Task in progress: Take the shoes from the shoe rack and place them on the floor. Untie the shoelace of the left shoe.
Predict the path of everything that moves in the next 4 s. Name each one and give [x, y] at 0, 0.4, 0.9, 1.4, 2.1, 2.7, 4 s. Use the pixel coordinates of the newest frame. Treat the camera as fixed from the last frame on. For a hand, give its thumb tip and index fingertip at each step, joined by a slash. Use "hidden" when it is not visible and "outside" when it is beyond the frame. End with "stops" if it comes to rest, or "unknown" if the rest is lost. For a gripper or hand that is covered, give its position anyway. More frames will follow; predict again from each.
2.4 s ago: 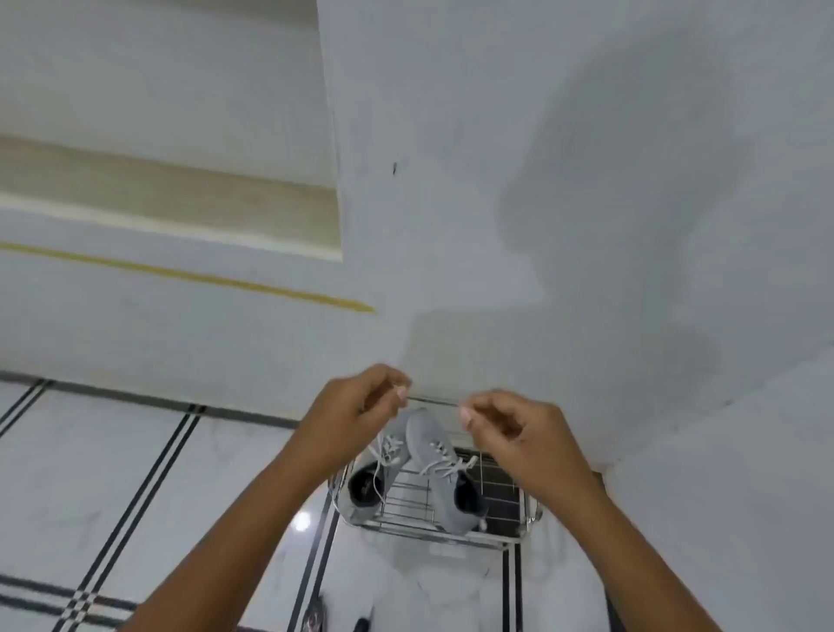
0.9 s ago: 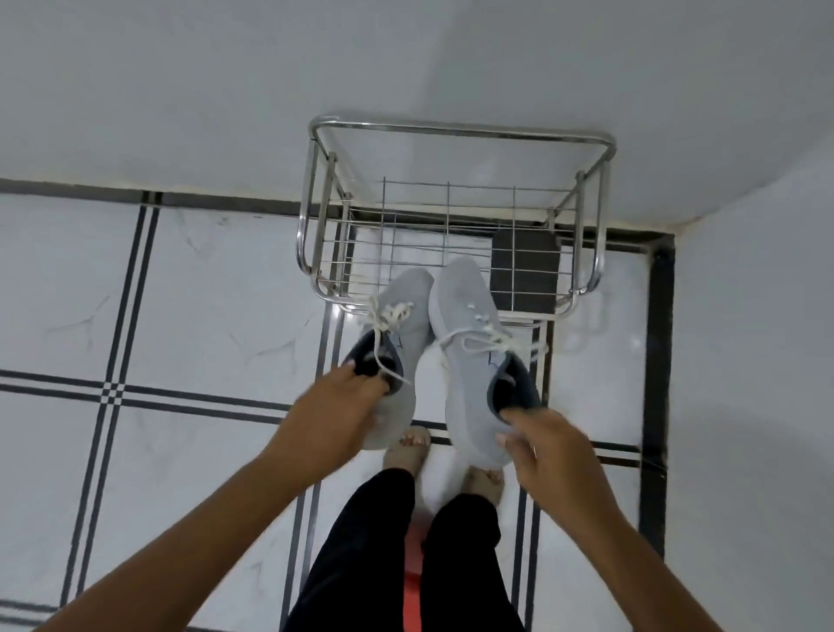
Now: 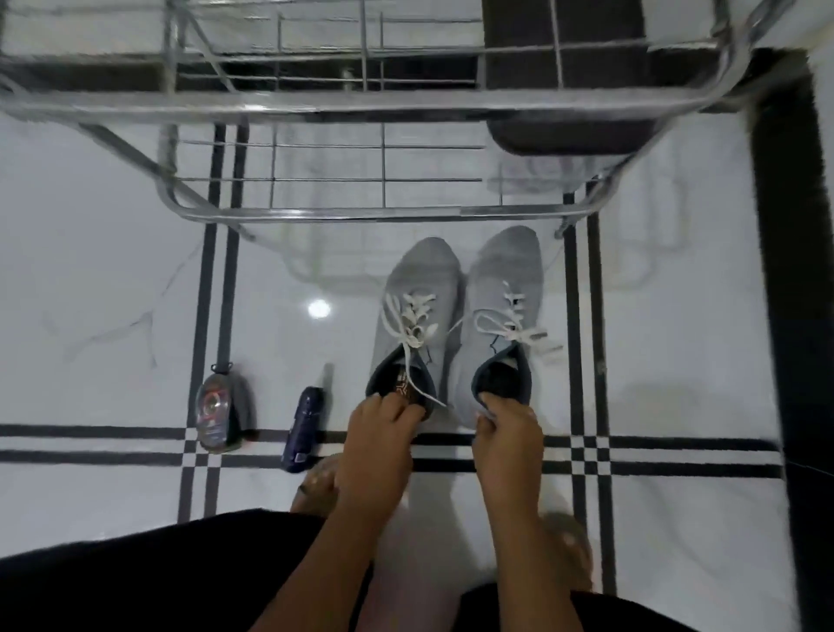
grey sneaker (left foot): [414, 328] [419, 332] [398, 481] [395, 476] [381, 496] [377, 501] [364, 543]
grey sneaker (right foot): [499, 326] [509, 338] [487, 490] [485, 487] [480, 516] stops
white shoelace: [410, 323] [411, 321] [402, 445] [399, 449] [383, 460] [371, 502] [373, 492]
left hand: [393, 449]/[420, 423] [402, 435]/[426, 414] [388, 538]/[402, 507] [378, 540]/[380, 519] [370, 521]/[359, 501] [348, 512]/[355, 506] [293, 466]/[296, 466]
right hand: [484, 423]/[480, 397] [484, 396]/[480, 371] [457, 522]/[456, 499] [470, 523]/[462, 492] [421, 533]/[424, 514] [364, 538]/[369, 545] [400, 484]/[399, 486]

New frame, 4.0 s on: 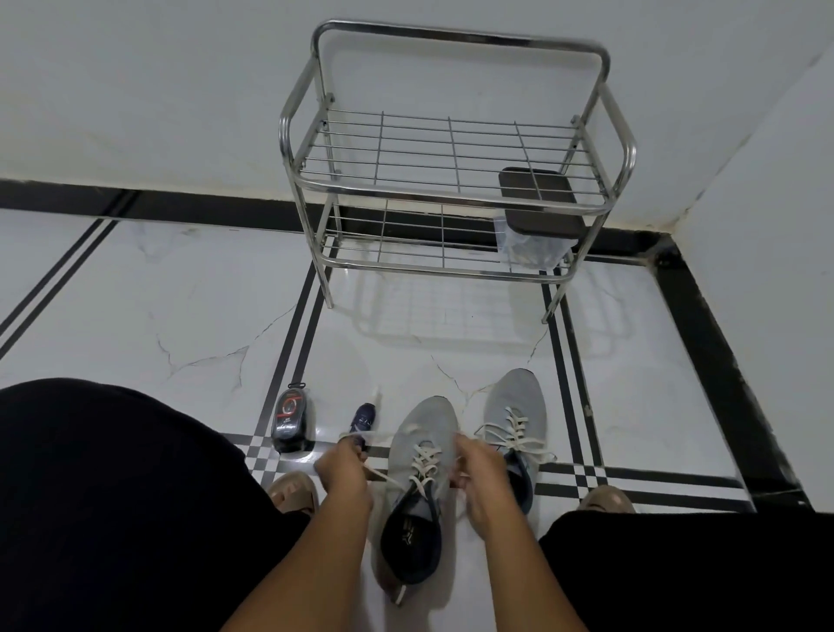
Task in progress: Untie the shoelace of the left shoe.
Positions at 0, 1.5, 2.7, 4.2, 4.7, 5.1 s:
left hand: [360, 438]/[359, 445] [387, 434]/[394, 454] [370, 439]/[380, 447] [392, 486]/[392, 497] [389, 489]/[390, 498] [388, 486]/[389, 489]
right hand: [449, 439]/[446, 448] [436, 495]/[445, 509] [450, 500]/[464, 514] [482, 423]/[473, 428] [456, 420]/[451, 435] [422, 496]/[433, 500]

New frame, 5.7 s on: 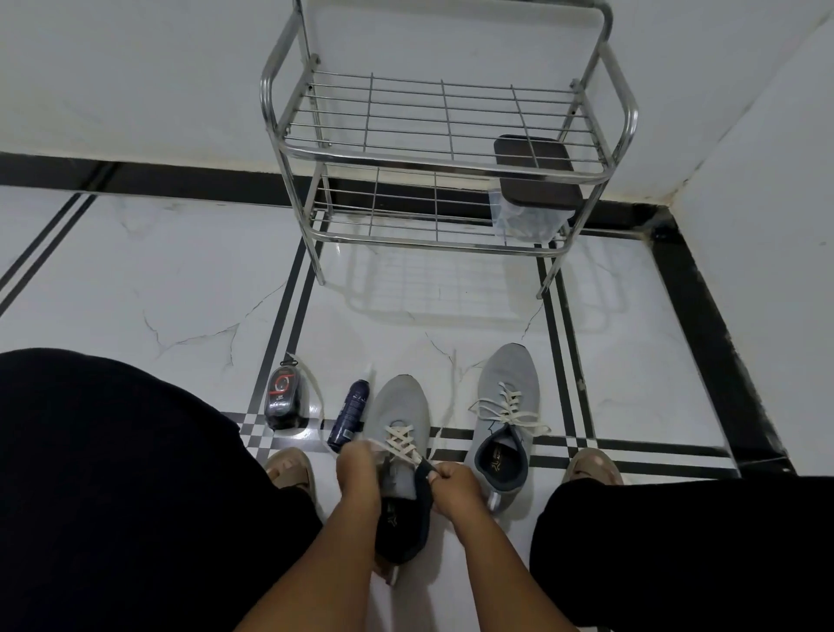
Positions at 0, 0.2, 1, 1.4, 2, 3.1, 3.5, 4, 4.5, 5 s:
grey sneaker (left foot): [400, 472] [396, 478] [405, 474] [408, 476] [412, 483] [417, 487] [415, 489] [414, 491] [412, 492] [397, 488]
white shoelace: [400, 443] [400, 448] [406, 443] [406, 446] [413, 451] [426, 453] [419, 453] [421, 454] [421, 455] [405, 458]
left hand: [368, 443]/[379, 449] [379, 432]/[372, 451] [411, 459]/[409, 467] [363, 417]/[318, 409] [399, 477]/[401, 471] [390, 469]/[398, 469] [389, 472]/[399, 470] [390, 472]/[401, 472] [398, 478]/[402, 471] [397, 458]/[399, 445]
right hand: [428, 478]/[417, 482] [427, 475]/[418, 480] [438, 470]/[432, 470] [439, 476]/[436, 485] [427, 472]/[437, 462] [491, 438]/[481, 429] [436, 450]/[428, 453] [417, 467]/[419, 473] [443, 437]/[455, 434] [428, 485]/[424, 487]

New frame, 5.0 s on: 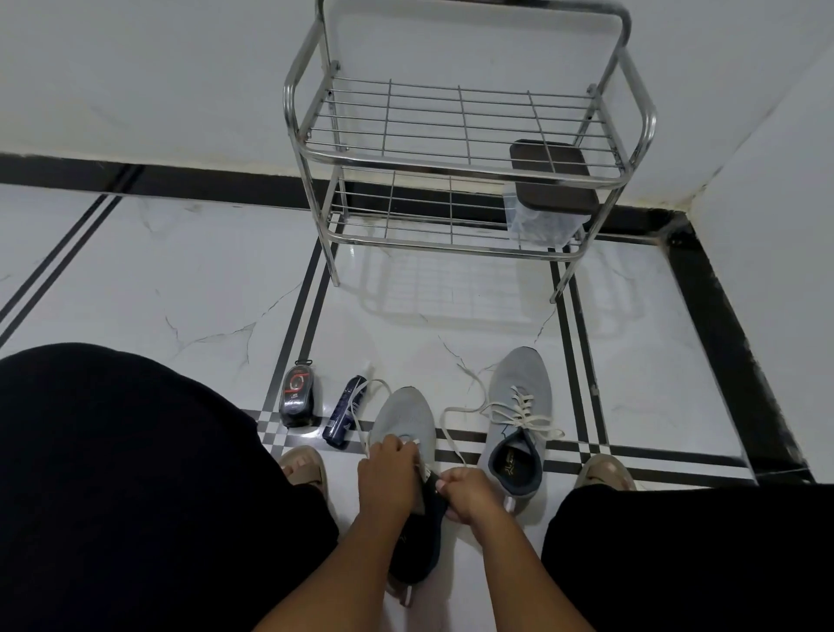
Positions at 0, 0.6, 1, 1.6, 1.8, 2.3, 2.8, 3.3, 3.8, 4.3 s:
grey sneaker (left foot): [409, 489] [417, 491] [418, 494] [416, 494] [417, 492] [418, 496] [423, 501] [421, 505] stops
left hand: [409, 459]/[411, 445] [390, 447]/[395, 464] [423, 469]/[421, 467] [420, 467]/[419, 471] [370, 429]/[384, 440] [394, 457]/[397, 466] [411, 483]/[403, 484] [395, 480]/[398, 483] stops
right hand: [439, 486]/[436, 488] [449, 482]/[446, 488] [447, 487]/[444, 495] [446, 481]/[441, 490] [448, 483]/[445, 492] [452, 489]/[449, 495] [462, 504]/[460, 502] [419, 468]/[431, 475] [438, 468]/[430, 471] [425, 486]/[421, 472]

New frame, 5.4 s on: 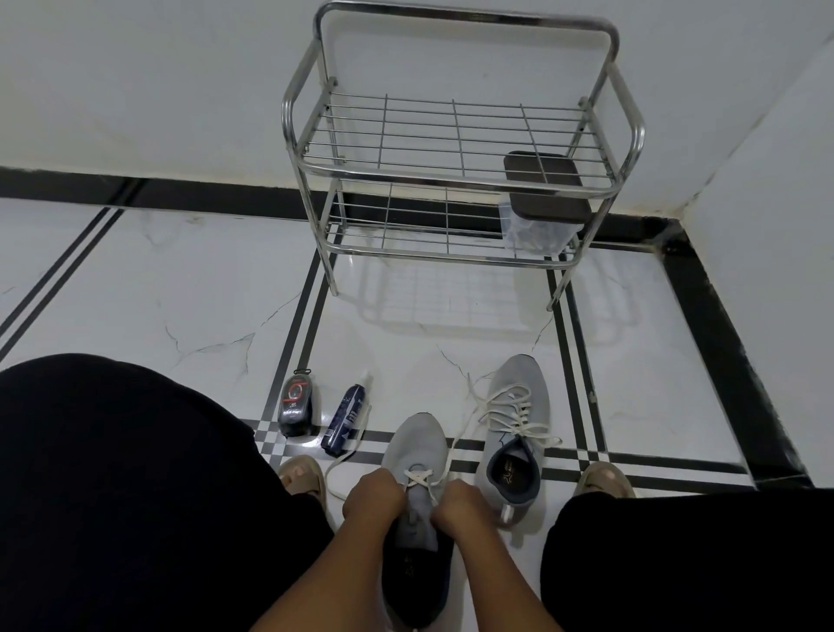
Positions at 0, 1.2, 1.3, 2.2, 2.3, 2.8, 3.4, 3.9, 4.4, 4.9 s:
white shoelace: [420, 478] [403, 473] [403, 476] [410, 478] [417, 479] [399, 468] [412, 475] [399, 477] [412, 478] [424, 478]
left hand: [394, 488]/[386, 489] [361, 482]/[344, 491] [343, 444]/[352, 453] [396, 445]/[389, 444] [414, 479]/[411, 481] [340, 428]/[352, 428] [385, 483]/[383, 487] [399, 487]/[392, 492] [398, 489]/[398, 492] [394, 491]/[390, 491]
right hand: [432, 510]/[443, 503] [441, 507]/[427, 510] [441, 509]/[427, 511] [447, 507]/[446, 512] [447, 508]/[443, 515] [448, 507]/[438, 512] [439, 503]/[440, 504] [420, 491]/[416, 472] [428, 467]/[430, 478] [503, 428]/[495, 422]

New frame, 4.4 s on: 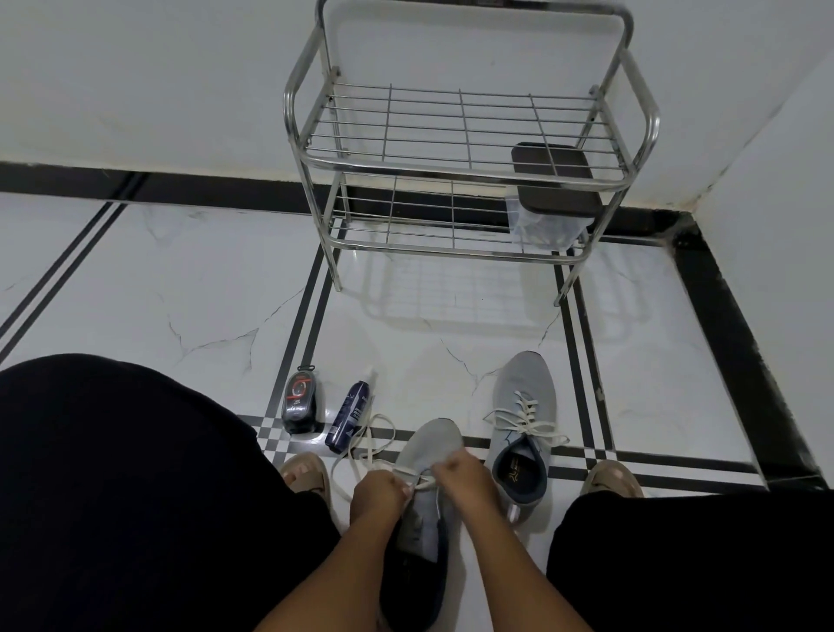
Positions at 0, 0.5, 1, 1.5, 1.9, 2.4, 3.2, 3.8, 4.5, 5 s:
left hand: [403, 488]/[403, 490] [399, 489]/[395, 490] [403, 489]/[398, 488] [401, 493]/[397, 490] [388, 485]/[392, 488] [407, 482]/[390, 488] [414, 476]/[416, 471] [412, 476]/[410, 478] [403, 465]/[409, 474] [401, 459]/[403, 462]
right hand: [434, 466]/[436, 477] [510, 427]/[502, 421] [472, 439]/[465, 432] [435, 471]/[433, 481] [433, 454]/[436, 469] [431, 480]/[447, 485] [442, 498]/[438, 514] [456, 507]/[447, 508] [464, 510]/[452, 512] [461, 507]/[453, 512]

